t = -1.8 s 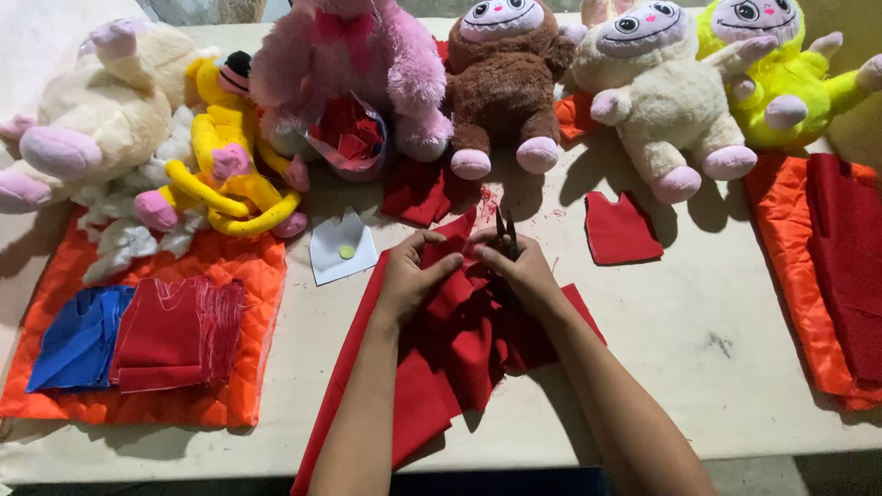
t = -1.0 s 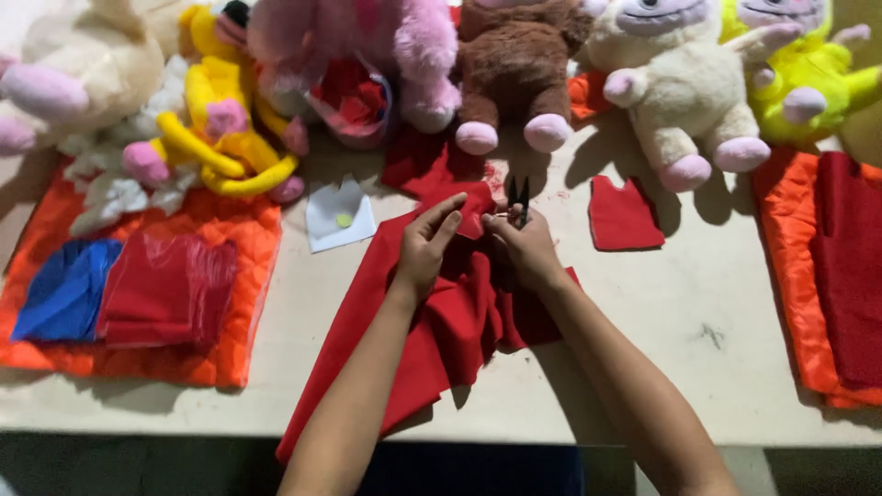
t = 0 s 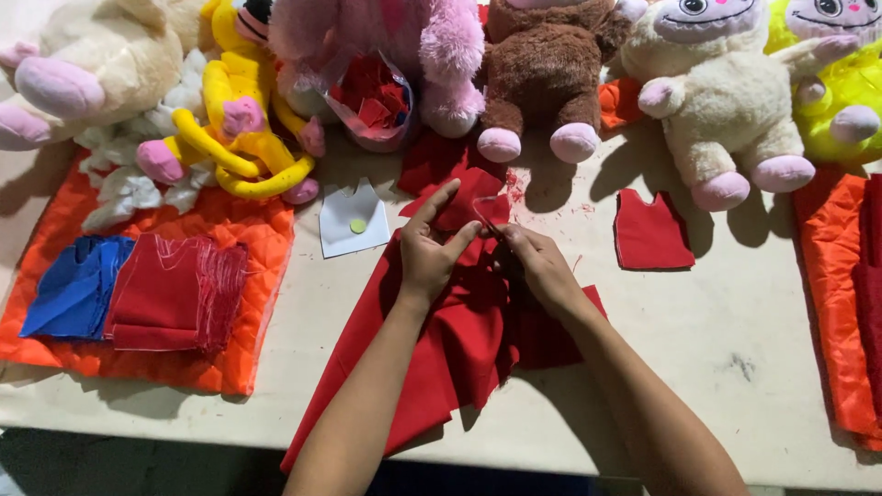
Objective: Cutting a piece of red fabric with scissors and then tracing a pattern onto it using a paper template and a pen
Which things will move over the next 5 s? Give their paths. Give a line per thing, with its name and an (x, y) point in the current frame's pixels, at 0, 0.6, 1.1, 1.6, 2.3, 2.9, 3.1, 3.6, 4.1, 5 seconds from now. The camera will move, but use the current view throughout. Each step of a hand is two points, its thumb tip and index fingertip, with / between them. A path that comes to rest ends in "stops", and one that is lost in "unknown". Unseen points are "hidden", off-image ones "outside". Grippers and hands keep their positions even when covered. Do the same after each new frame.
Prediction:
small black scissors (thread snips): (498, 233) (500, 236) (499, 235) (503, 237) (499, 237) (501, 234) (501, 235) (503, 237) (507, 241) (559, 227)
left hand: (478, 223)/(454, 178) (484, 230)/(456, 177) (486, 234)/(457, 173) (489, 237)/(462, 174) (483, 225)/(467, 185) (490, 229)/(467, 185) (493, 231)/(468, 185) (493, 232)/(466, 184) (499, 238)/(474, 190) (489, 235)/(490, 198)
right hand: (504, 236)/(481, 239) (502, 232)/(490, 247) (501, 234)/(489, 239) (507, 233)/(495, 242) (505, 234)/(493, 240) (507, 232)/(494, 239) (508, 228)/(493, 235) (511, 232)/(498, 240) (514, 233)/(499, 243) (524, 229)/(531, 223)

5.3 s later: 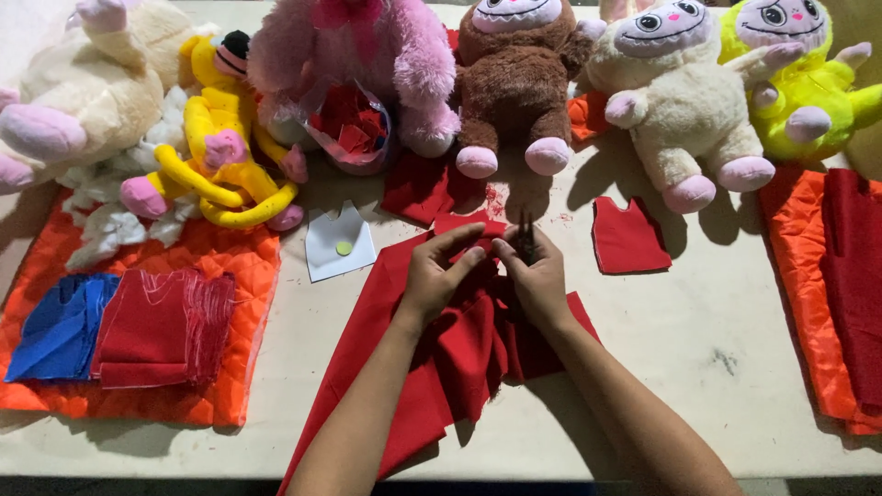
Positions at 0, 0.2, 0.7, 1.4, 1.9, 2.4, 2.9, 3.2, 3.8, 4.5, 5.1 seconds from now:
small black scissors (thread snips): (525, 240) (498, 240) (480, 256) (481, 251) (475, 253) (463, 246) (461, 249) (463, 249) (464, 249) hidden hidden
left hand: (483, 251)/(480, 223) (454, 237)/(450, 207) (468, 245)/(461, 207) (469, 248)/(464, 209) (463, 249)/(461, 212) (443, 246)/(438, 209) (448, 245)/(441, 207) (447, 243)/(438, 205) (456, 250)/(448, 208) (466, 263)/(461, 219) (457, 280)/(462, 237)
right hand: (497, 242)/(505, 236) (504, 236)/(479, 239) (486, 252)/(472, 255) (488, 253)/(472, 253) (472, 253)/(467, 260) (468, 250)/(455, 247) (466, 247)/(457, 248) (468, 249)/(460, 252) (470, 247)/(463, 253) (463, 246)/(455, 247) (469, 264)/(464, 273)

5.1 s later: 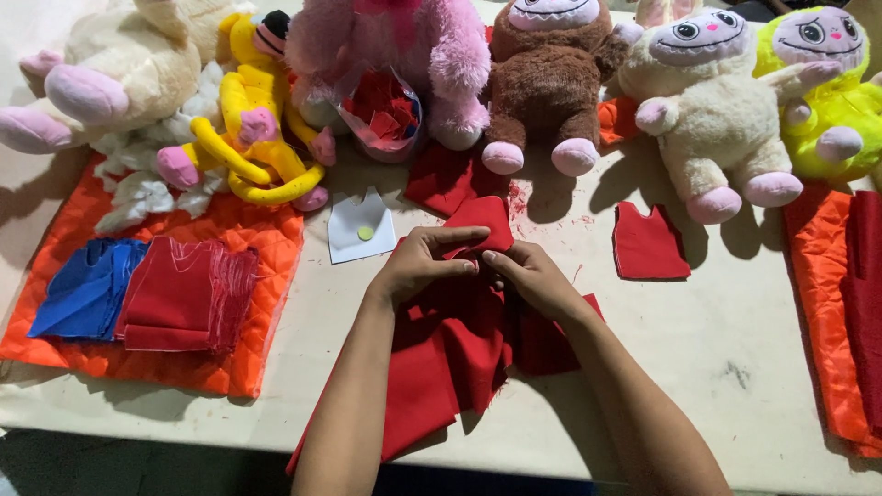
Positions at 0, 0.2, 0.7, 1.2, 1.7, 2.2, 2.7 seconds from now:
left hand: (478, 272)/(485, 230) (476, 274)/(485, 232) (475, 286)/(491, 243) (476, 282)/(491, 238) (473, 273)/(479, 222) (481, 260)/(475, 200) (484, 245)/(484, 210)
right hand: (489, 257)/(484, 266) (485, 258)/(481, 268) (484, 270)/(478, 270) (485, 265)/(478, 272) (490, 268)/(482, 275) (499, 234)/(493, 232) (496, 242)/(495, 234)

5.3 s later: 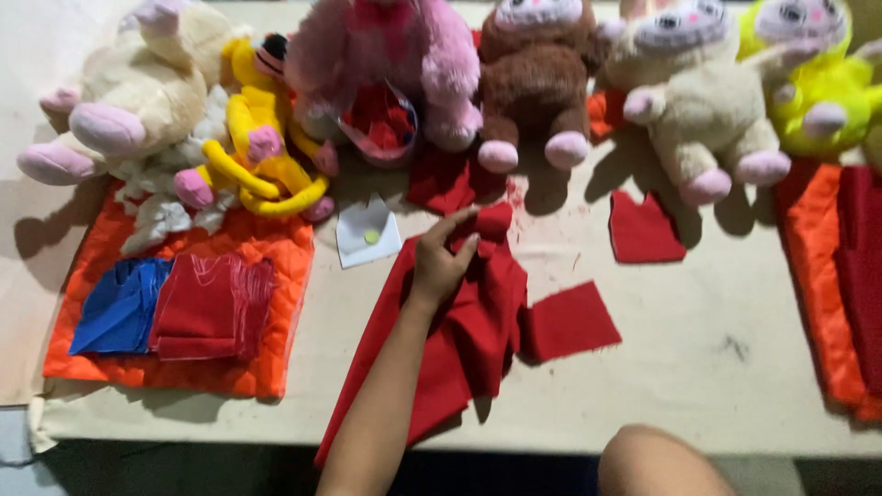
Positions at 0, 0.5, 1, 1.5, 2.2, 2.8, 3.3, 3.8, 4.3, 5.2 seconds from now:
small black scissors (thread snips): hidden (532, 210) (529, 212) (525, 214) (515, 217) (523, 216) (522, 218) (526, 215) (536, 213) (517, 224)
left hand: (475, 237)/(475, 209) (471, 232)/(455, 191) (458, 224)/(432, 184) (455, 219)/(438, 196) (455, 218)/(452, 210) (469, 227)/(465, 235) (450, 219)/(459, 214) (471, 228)/(463, 217) (454, 217)/(458, 215) (475, 231)/(465, 226)
right hand: (688, 460)/(700, 449) (505, 196)/(522, 185) (499, 221)/(502, 210) (486, 228)/(492, 215) (482, 234)/(487, 223) (501, 232)/(510, 236) (498, 237)/(494, 225) (495, 225)/(510, 237) (505, 214)/(509, 219) (486, 236)/(491, 233)

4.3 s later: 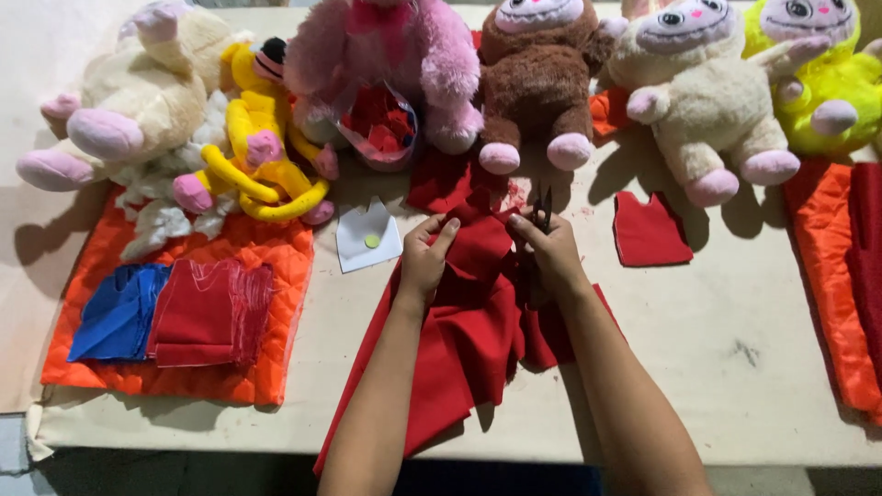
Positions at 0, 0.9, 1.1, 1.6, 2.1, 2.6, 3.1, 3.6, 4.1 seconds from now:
small black scissors (thread snips): (542, 215) (522, 226) (518, 224) (514, 220) (525, 224) (508, 238) (496, 244) stops
left hand: (458, 220)/(462, 217) (480, 234)/(469, 228) (471, 225)/(465, 222) (479, 235)/(469, 228) (494, 258)/(478, 234) (485, 242)/(480, 234) (488, 248)/(485, 242) stops
right hand: (510, 216)/(514, 221) (490, 239)/(496, 235) (490, 233)/(487, 227) (502, 224)/(482, 226) (496, 240)/(495, 234) (513, 226)/(500, 248) (506, 243)/(503, 259) (500, 238)/(502, 259) (498, 238)/(504, 263)

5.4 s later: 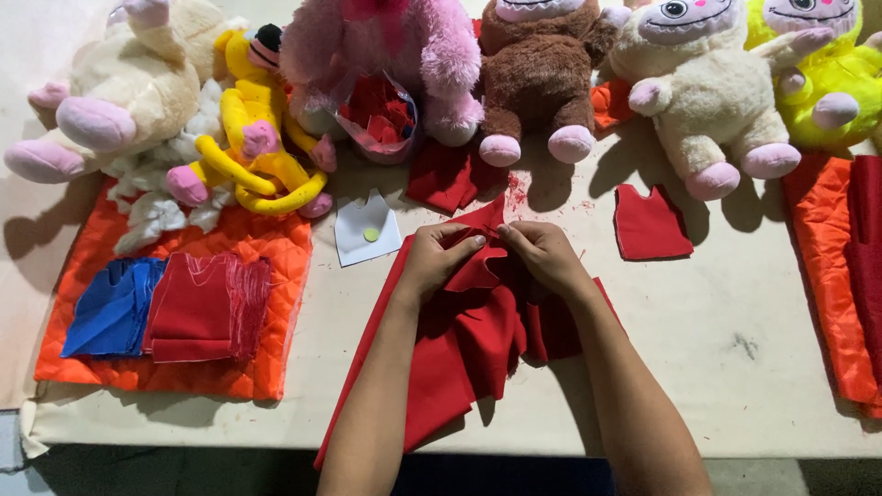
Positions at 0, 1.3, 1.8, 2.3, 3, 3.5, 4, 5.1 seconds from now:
small black scissors (thread snips): (496, 234) (517, 234) (552, 210) (499, 237) stops
left hand: (491, 240)/(488, 235) (487, 248)/(486, 239) (485, 225)/(479, 185) (462, 219)/(432, 181) (483, 226)/(449, 183) stops
right hand: (501, 226)/(505, 253) (494, 246)/(493, 236) (519, 211)/(526, 209) (501, 228)/(488, 228) (499, 229)/(486, 243) stops

